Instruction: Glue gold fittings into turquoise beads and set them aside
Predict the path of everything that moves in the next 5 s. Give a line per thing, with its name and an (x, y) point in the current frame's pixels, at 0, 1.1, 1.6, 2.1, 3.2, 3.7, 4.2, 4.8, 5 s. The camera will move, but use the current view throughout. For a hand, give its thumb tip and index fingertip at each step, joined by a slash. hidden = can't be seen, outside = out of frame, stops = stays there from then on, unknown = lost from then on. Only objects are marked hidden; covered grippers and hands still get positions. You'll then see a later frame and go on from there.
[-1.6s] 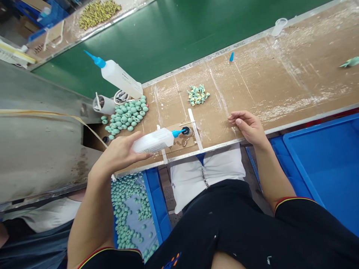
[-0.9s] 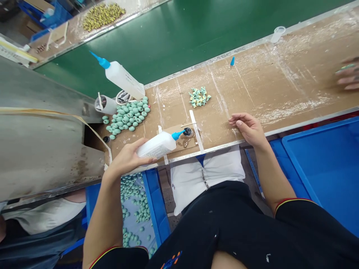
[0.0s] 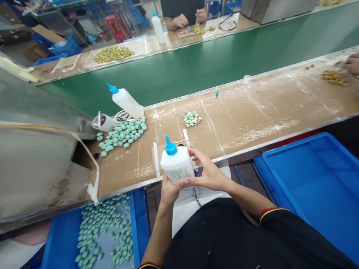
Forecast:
white glue bottle with blue nozzle: (177, 164) (264, 67) (258, 76) stops
turquoise bead: hidden hidden hidden hidden (155, 162) (156, 163) (155, 165) (159, 171) (156, 169)
small gold fitting: hidden hidden hidden hidden hidden (207, 120) (210, 121) (191, 141) (189, 144)
left hand: (186, 179)/(182, 164) (136, 175)/(134, 172) (136, 173)/(132, 170) (128, 148)/(127, 144) (155, 162)/(157, 156) (160, 165)/(158, 158) (156, 167)/(156, 161) (163, 172)/(159, 166) (157, 170)/(157, 165)
right hand: (180, 184)/(180, 150) (256, 74)/(270, 70) (256, 84)/(272, 79) unknown

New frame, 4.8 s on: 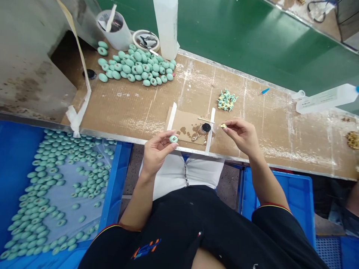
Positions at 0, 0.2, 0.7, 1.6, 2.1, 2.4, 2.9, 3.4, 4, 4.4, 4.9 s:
turquoise bead: (173, 139) (172, 135) (172, 141) (171, 145) (185, 140) (194, 143) (199, 147) (200, 151) (201, 156) (263, 133) (307, 132)
small gold fitting: (223, 126) (219, 128) (210, 127) (208, 127) (212, 127) (201, 142) (202, 147) (203, 152) (205, 157) (266, 138) hidden
left hand: (180, 143)/(174, 133) (176, 139)/(173, 131) (176, 144)/(172, 137) (176, 148)/(171, 142) (190, 146)/(186, 137) (199, 148)/(197, 138) (204, 152)/(203, 141) (207, 157)/(203, 150) (210, 163)/(202, 153) (208, 151)/(204, 146) (130, 119)/(129, 120)
right hand: (222, 127)/(222, 127) (219, 128)/(217, 129) (211, 127)/(206, 127) (209, 126)/(206, 127) (213, 129)/(211, 128) (203, 144)/(200, 142) (202, 148)/(200, 148) (202, 153)/(202, 156) (200, 161)/(199, 155) (257, 135)/(260, 135) (294, 128)/(315, 130)

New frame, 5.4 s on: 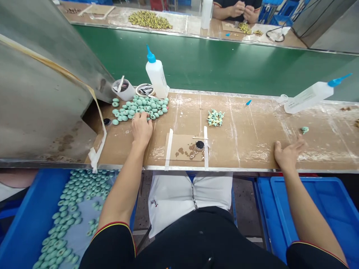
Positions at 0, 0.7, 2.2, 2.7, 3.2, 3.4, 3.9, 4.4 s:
turquoise bead: hidden (159, 152) (158, 164) (156, 167) (158, 167) (159, 166) (160, 167) (174, 166)
small gold fitting: hidden (221, 124) (209, 142) (203, 143) (202, 144) (201, 144) (203, 142) (196, 159)
left hand: (149, 120)/(151, 117) (160, 153)/(159, 148) (170, 164)/(167, 160) (172, 166)/(168, 161) (174, 165)/(170, 161) (174, 166)/(172, 161) (176, 166)/(173, 161) (189, 166)/(187, 159)

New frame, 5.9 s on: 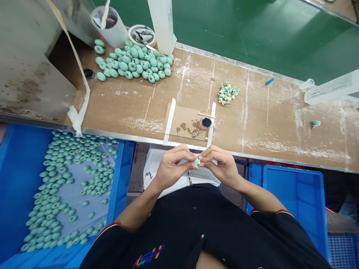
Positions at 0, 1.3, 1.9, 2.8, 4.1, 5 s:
turquoise bead: (196, 161) (315, 124) stops
turquoise bead: hidden hidden (150, 84) (163, 127) (178, 134) (177, 134)
small gold fitting: hidden hidden hidden (223, 108) (208, 122) (207, 122)
left hand: (204, 167)/(197, 164) (144, 105)/(144, 104) (155, 85)/(154, 83) (167, 129)/(163, 122) (183, 138)/(181, 131) (183, 139)/(181, 131)
right hand: (196, 163)/(200, 166) (297, 121)/(311, 123) (263, 115)/(265, 110) (222, 110)/(221, 110) (209, 123)/(206, 125) (208, 123)/(206, 124)

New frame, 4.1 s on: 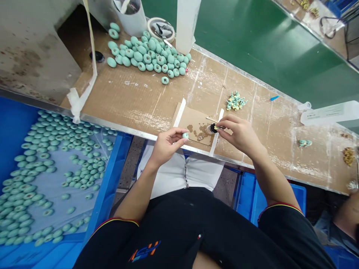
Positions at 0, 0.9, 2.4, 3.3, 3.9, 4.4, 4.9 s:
turquoise bead: (186, 135) (185, 136) (203, 149) (205, 156) (207, 155) (285, 134) (290, 135)
small gold fitting: (216, 128) (216, 127) (205, 148) (204, 156) (206, 156) (286, 137) hidden
left hand: (191, 140)/(189, 133) (191, 141)/(188, 133) (206, 155)/(205, 144) (210, 161)/(202, 159) (210, 162)/(203, 148) (178, 134)/(174, 131) (157, 89)/(152, 86)
right hand: (217, 128)/(213, 130) (217, 129)/(214, 129) (204, 151)/(202, 149) (202, 155)/(204, 162) (198, 160)/(198, 154) (276, 134)/(281, 133) unknown

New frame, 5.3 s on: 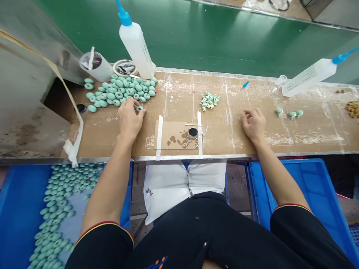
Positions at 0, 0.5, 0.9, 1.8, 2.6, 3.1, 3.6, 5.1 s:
turquoise bead: (139, 109) (150, 149) (160, 150) (169, 152) (165, 155) (165, 156) (177, 154) (188, 164)
small gold fitting: hidden hidden (213, 117) (214, 124) (195, 132) (194, 133) (190, 141) (191, 164)
left hand: (144, 112)/(140, 108) (154, 149)/(151, 145) (163, 152)/(162, 146) (173, 156)/(171, 149) (168, 158)/(166, 152) (169, 158)/(167, 152) (180, 159)/(179, 151) (195, 171)/(191, 167)
right hand: (243, 117)/(242, 114) (205, 110)/(201, 113) (213, 120)/(211, 120) (213, 126)/(213, 126) (195, 132)/(193, 134) (194, 132)/(192, 135) (190, 143)/(187, 142) (189, 166)/(193, 169)

